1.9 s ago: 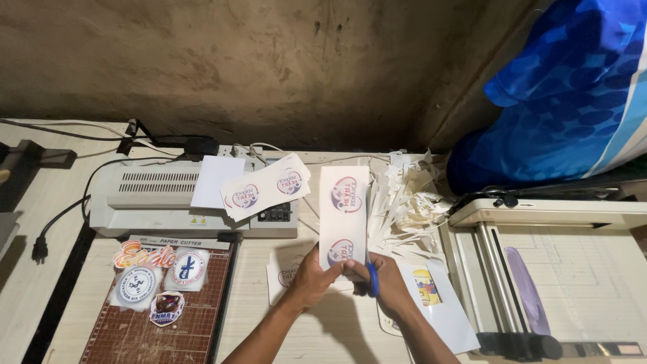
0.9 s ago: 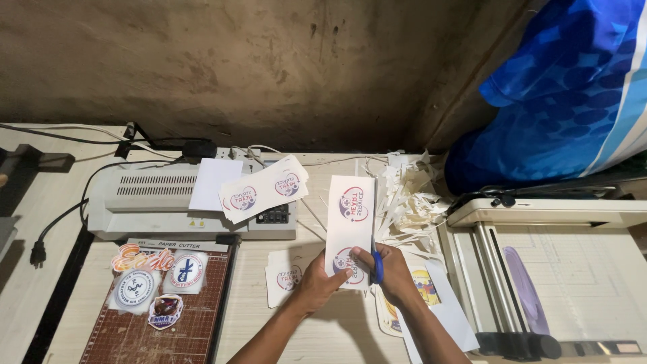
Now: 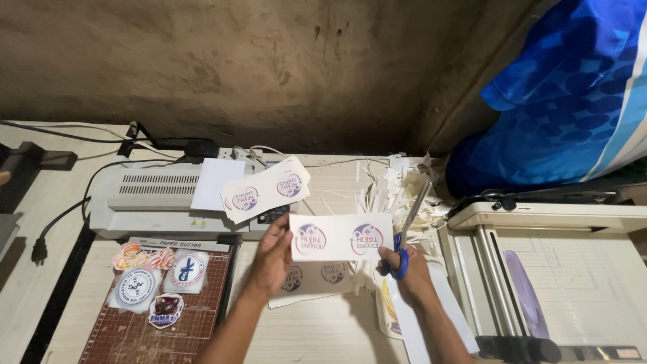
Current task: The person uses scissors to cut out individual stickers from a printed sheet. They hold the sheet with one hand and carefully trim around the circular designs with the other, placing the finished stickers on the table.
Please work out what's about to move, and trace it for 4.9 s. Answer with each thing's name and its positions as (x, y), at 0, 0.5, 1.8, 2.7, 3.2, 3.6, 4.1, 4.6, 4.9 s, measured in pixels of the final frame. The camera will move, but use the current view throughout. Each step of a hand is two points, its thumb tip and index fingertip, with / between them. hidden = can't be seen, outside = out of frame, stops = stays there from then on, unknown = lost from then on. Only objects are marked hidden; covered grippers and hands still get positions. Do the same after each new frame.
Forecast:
blue-handled scissors: (403, 239) (365, 256) (355, 274) (383, 266) (393, 250) (363, 268) (349, 274) stops
white sticker sheet with two round logos: (341, 238) (304, 236) (303, 223) (335, 222) (349, 226) (322, 201) (321, 190) (324, 190) (327, 191)
left hand: (299, 237)/(302, 221) (338, 244)/(332, 236) (339, 231)/(333, 217) (367, 240)/(365, 231) (350, 257)/(353, 245) (328, 236)/(325, 226) (327, 229)/(324, 216) (329, 228)/(328, 215) (331, 229)/(330, 214)
right hand: (381, 249)/(384, 254) (348, 264)/(348, 271) (337, 287)/(344, 296) (367, 275)/(370, 285) (370, 260)/(374, 260) (345, 284)/(347, 284) (333, 297)/(338, 301) (335, 293)/(341, 304) (334, 293)/(343, 304)

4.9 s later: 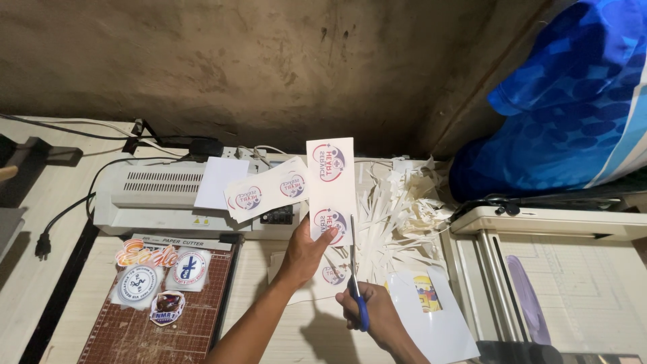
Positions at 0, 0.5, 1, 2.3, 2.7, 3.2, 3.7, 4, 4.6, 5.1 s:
blue-handled scissors: (355, 275) (359, 268) (360, 266) (379, 255) (385, 255) (390, 255) (415, 237) (390, 251) (388, 260) (389, 260)
white sticker sheet with two round logos: (332, 192) (342, 205) (342, 206) (358, 230) (365, 234) (371, 236) (353, 255) (302, 217) (265, 193) (263, 195)
left hand: (335, 230)/(334, 214) (342, 241)/(343, 228) (343, 243)/(342, 229) (355, 268)/(357, 255) (364, 270)/(366, 254) (368, 270)/(370, 255) (326, 276)/(326, 262) (271, 226)/(271, 220) (255, 214)/(245, 206) (304, 300)/(312, 287)
right hand: (337, 294)/(346, 305) (342, 283)/(347, 290) (341, 280)/(350, 293) (358, 256)/(357, 265) (364, 255)/(362, 263) (369, 257)/(366, 263) (394, 247)/(398, 248) (373, 261)/(377, 263) (383, 276)/(389, 282) (385, 275)/(392, 277)

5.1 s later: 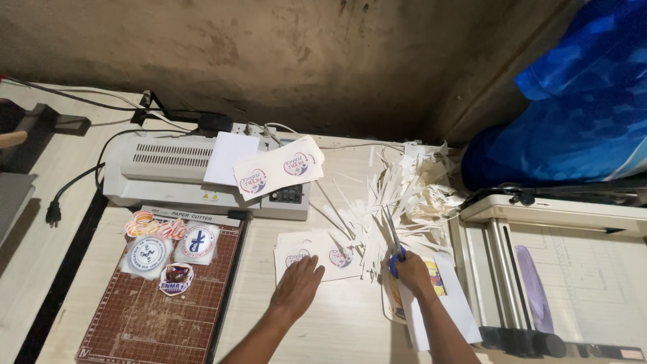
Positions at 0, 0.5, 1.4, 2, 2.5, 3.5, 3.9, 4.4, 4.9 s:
blue-handled scissors: (396, 245) (396, 247) (384, 249) (402, 231) (382, 241) (356, 260) (358, 260) (363, 250) (366, 247)
white sticker sheet with two round logos: (320, 260) (324, 260) (358, 247) (366, 248) (332, 197) (337, 155) (347, 155) (358, 166) (364, 172)
left hand: (310, 280)/(319, 268) (307, 269)/(311, 270) (342, 261)/(342, 253) (350, 260)/(351, 248) (331, 229)/(328, 234) (337, 194)/(335, 204) (341, 194)/(339, 197) (348, 202)/(346, 205) (351, 208)/(350, 206)
right hand: (392, 260)/(398, 262) (389, 260)/(398, 265) (373, 248)/(359, 250) (377, 241)/(379, 240) (366, 254)/(363, 251) (340, 280)/(344, 287) (341, 279)/(346, 286) (346, 267)/(349, 273) (347, 262)/(351, 272)

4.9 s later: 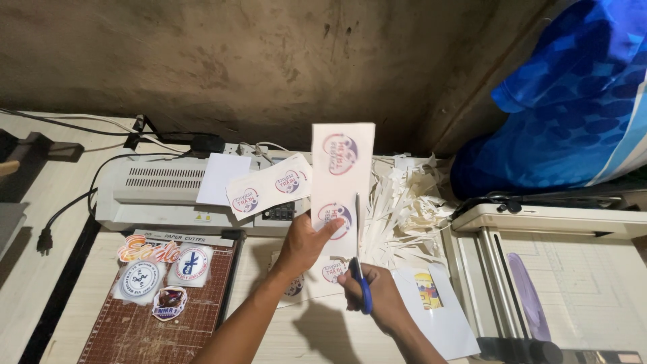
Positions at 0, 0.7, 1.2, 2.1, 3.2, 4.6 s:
blue-handled scissors: (358, 260) (366, 253) (372, 249) (382, 244) (403, 239) (350, 273)
white sticker sheet with two round logos: (341, 188) (343, 197) (350, 211) (360, 216) (370, 250) (281, 223)
left hand: (342, 221)/(341, 219) (347, 231)/(346, 230) (352, 245)/(350, 240) (360, 253)/(361, 247) (363, 275)/(364, 265) (330, 224)/(329, 214)
right hand: (340, 275)/(345, 285) (343, 264)/(347, 275) (351, 256)/(348, 258) (361, 249)/(358, 254) (392, 240)/(386, 247) (332, 292)/(337, 297)

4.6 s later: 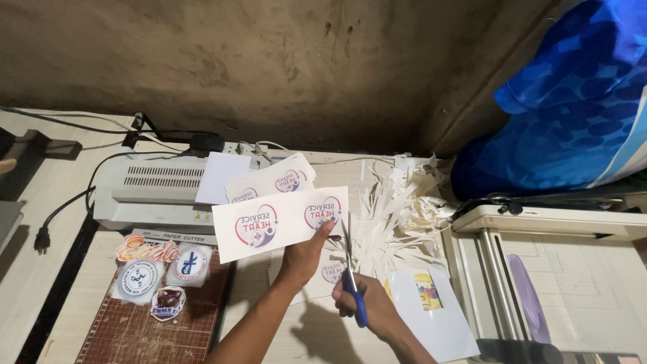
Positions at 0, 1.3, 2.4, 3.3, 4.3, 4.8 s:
blue-handled scissors: (351, 273) (378, 268) (367, 257) (350, 272) (357, 261) (363, 259)
white sticker sheet with two round logos: (282, 222) (323, 225) (327, 208) (322, 189) (333, 199) (339, 208)
left hand: (331, 224)/(330, 214) (367, 237)/(365, 230) (333, 239)/(326, 230) (331, 221)/(327, 203) (341, 235)/(335, 205) (346, 247)/(341, 216)
right hand: (333, 292)/(338, 297) (360, 275)/(365, 288) (349, 272)/(349, 272) (336, 289)/(341, 299) (338, 276)/(346, 287) (343, 267)/(351, 282)

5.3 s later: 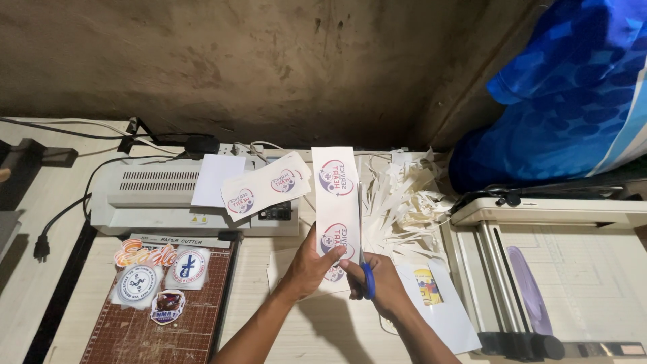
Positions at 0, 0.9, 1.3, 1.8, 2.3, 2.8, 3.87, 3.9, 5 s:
blue-handled scissors: (364, 255) (371, 244) (374, 235) (412, 218) (387, 231) (351, 269) (365, 266) (366, 267) (402, 254)
white sticker sheet with two round logos: (338, 207) (348, 215) (348, 221) (339, 246) (314, 236) (295, 219) (314, 226) (316, 225) (336, 239)
left hand: (344, 248)/(339, 219) (350, 260)/(349, 231) (349, 265)/(347, 233) (302, 244)/(315, 227) (349, 245)/(346, 238) (331, 219)/(329, 210) (351, 232)/(349, 225) (352, 232)/(351, 226) (358, 269)/(359, 250)
right hand: (342, 260)/(351, 276) (349, 250)/(347, 257) (361, 244)/(363, 258) (390, 233)/(393, 231) (363, 242)/(368, 243) (335, 291)/(339, 294) (348, 279)/(354, 288) (348, 279)/(355, 288) (384, 261)/(381, 260)

